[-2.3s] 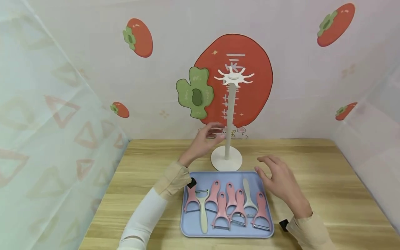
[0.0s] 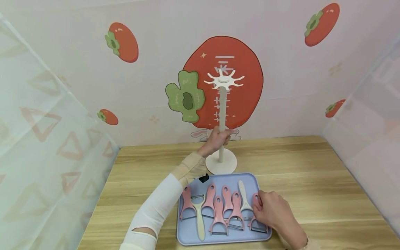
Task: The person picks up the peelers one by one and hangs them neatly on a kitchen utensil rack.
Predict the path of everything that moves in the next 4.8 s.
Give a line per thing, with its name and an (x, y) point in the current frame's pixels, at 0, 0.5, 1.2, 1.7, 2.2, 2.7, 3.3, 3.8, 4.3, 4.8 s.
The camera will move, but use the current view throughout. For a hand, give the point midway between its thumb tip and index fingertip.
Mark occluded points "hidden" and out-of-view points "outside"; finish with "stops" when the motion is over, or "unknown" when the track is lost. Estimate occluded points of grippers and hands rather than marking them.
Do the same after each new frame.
pink peeler: (257, 210) (256, 211) (256, 210) (257, 211) (259, 203) (260, 187) (261, 154) (258, 136) (256, 119) (250, 108)
right hand: (256, 207) (255, 206) (256, 208) (254, 211) (256, 203) (258, 188) (259, 157) (257, 139) (255, 122) (249, 107)

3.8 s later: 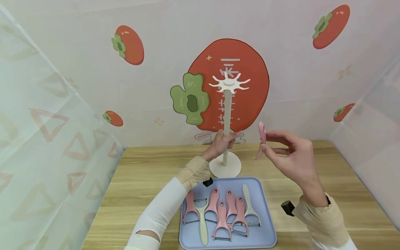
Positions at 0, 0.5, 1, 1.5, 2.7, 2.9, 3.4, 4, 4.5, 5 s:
pink peeler: (263, 140) (262, 123) (256, 111) (250, 103) (241, 103) stops
right hand: (262, 143) (261, 125) (255, 111) (249, 102) (240, 104) (240, 104) (241, 106) (246, 135) (248, 157) (244, 180)

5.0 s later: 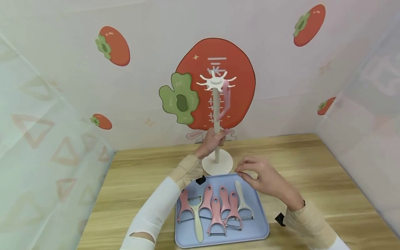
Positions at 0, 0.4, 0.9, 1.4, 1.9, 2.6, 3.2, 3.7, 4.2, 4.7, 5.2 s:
white peeler: (242, 201) (242, 201) (242, 202) (244, 203) (248, 202) (248, 200) (247, 182) (251, 167) (248, 148) (246, 125) (247, 109)
right hand: (235, 176) (236, 194) (237, 204) (238, 205) (243, 203) (245, 202) (242, 185) (248, 168) (246, 148) (244, 126) (244, 113)

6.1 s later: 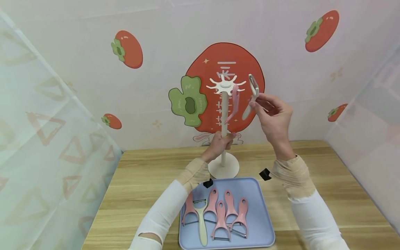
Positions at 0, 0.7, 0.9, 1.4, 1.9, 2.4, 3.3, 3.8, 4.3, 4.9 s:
white peeler: (254, 97) (247, 98) (246, 98) (244, 100) stops
right hand: (252, 99) (245, 99) (243, 100) (241, 100) (240, 101) (240, 104) (237, 150) (238, 180) (236, 210) (240, 221)

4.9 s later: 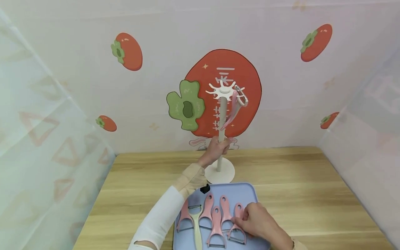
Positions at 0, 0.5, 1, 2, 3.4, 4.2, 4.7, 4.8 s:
pink peeler: (238, 223) (242, 224) (245, 224) (257, 190) (258, 128) (255, 110) (249, 102) (247, 102)
right hand: (236, 225) (240, 225) (242, 222) (251, 186) (256, 127) (254, 108) (247, 102) (245, 101)

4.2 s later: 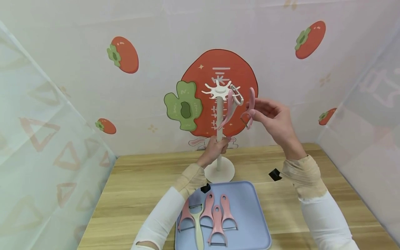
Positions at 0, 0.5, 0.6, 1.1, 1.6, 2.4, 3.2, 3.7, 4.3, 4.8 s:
pink peeler: (251, 108) (245, 101) (243, 101) (238, 97) (235, 96) (234, 98) (232, 96) stops
right hand: (250, 107) (243, 101) (241, 100) (236, 95) (233, 95) (229, 100) (234, 112) (233, 132) (228, 166) (225, 187)

